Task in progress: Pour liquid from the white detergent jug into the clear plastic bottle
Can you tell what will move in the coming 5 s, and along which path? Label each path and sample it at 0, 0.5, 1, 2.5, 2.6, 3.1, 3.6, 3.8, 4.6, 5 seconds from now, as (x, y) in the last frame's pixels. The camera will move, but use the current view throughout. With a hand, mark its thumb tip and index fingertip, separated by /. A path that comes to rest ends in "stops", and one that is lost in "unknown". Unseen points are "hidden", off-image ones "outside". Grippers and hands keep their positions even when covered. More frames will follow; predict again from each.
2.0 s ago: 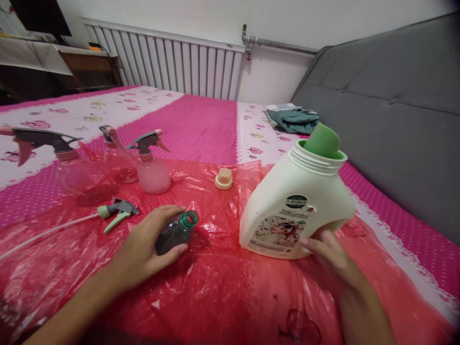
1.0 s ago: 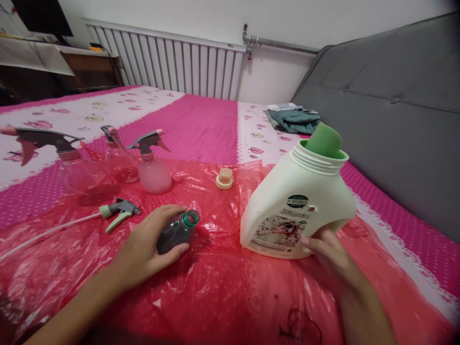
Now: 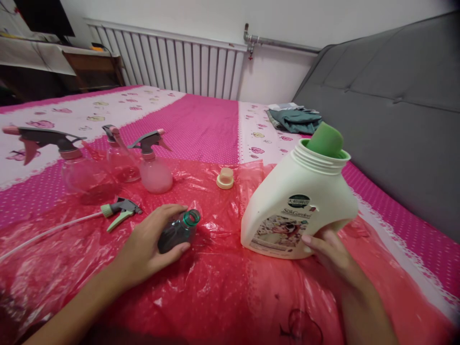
white detergent jug with green spout: (299, 201) (298, 202) (299, 201) (288, 197) stops
right hand: (300, 230)/(296, 204) (299, 232)/(293, 206) (295, 234)/(291, 205) (288, 223)/(290, 200) (287, 221)/(289, 199) (282, 216)/(293, 200) (281, 216)/(293, 190) (282, 217)/(294, 191) (294, 228)/(288, 194) (293, 229)/(289, 192)

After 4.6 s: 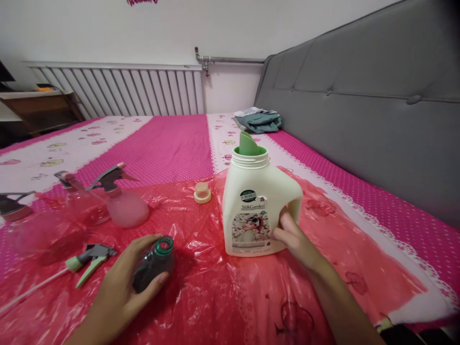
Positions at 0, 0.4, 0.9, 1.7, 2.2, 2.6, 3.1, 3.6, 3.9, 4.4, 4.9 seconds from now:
right hand: (267, 228)/(259, 197) (267, 230)/(260, 195) (271, 234)/(260, 197) (273, 240)/(266, 205) (271, 239)/(267, 200) (269, 237)/(267, 198) (273, 241)/(265, 199) (272, 237)/(262, 205) (272, 235)/(265, 214) (272, 236)/(262, 209) (271, 234)/(262, 208)

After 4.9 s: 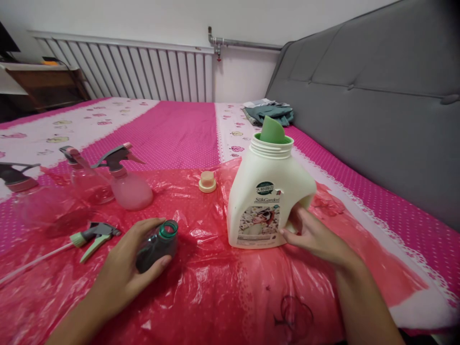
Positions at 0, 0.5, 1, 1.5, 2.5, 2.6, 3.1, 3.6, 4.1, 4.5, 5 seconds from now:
white detergent jug with green spout: (268, 191) (268, 191) (269, 191) (268, 190) (270, 190) (271, 190) (276, 186) stops
right hand: (276, 227)/(268, 201) (278, 227)/(271, 201) (277, 227)/(269, 200) (275, 226)/(268, 202) (278, 226)/(274, 207) (277, 227)/(274, 206) (280, 226)/(278, 210) stops

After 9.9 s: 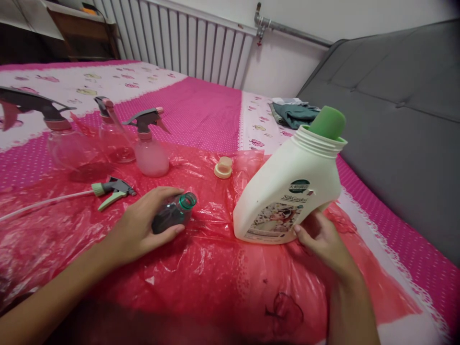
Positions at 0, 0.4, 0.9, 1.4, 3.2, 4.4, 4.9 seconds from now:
white detergent jug with green spout: (291, 184) (290, 183) (289, 183) (291, 185) (358, 182) (288, 184) (289, 183)
right hand: (290, 221)/(287, 206) (291, 220)/(288, 206) (290, 221)/(288, 205) (287, 220)/(287, 205) (329, 228)/(344, 197) (275, 228)/(281, 207) (278, 231)/(284, 212)

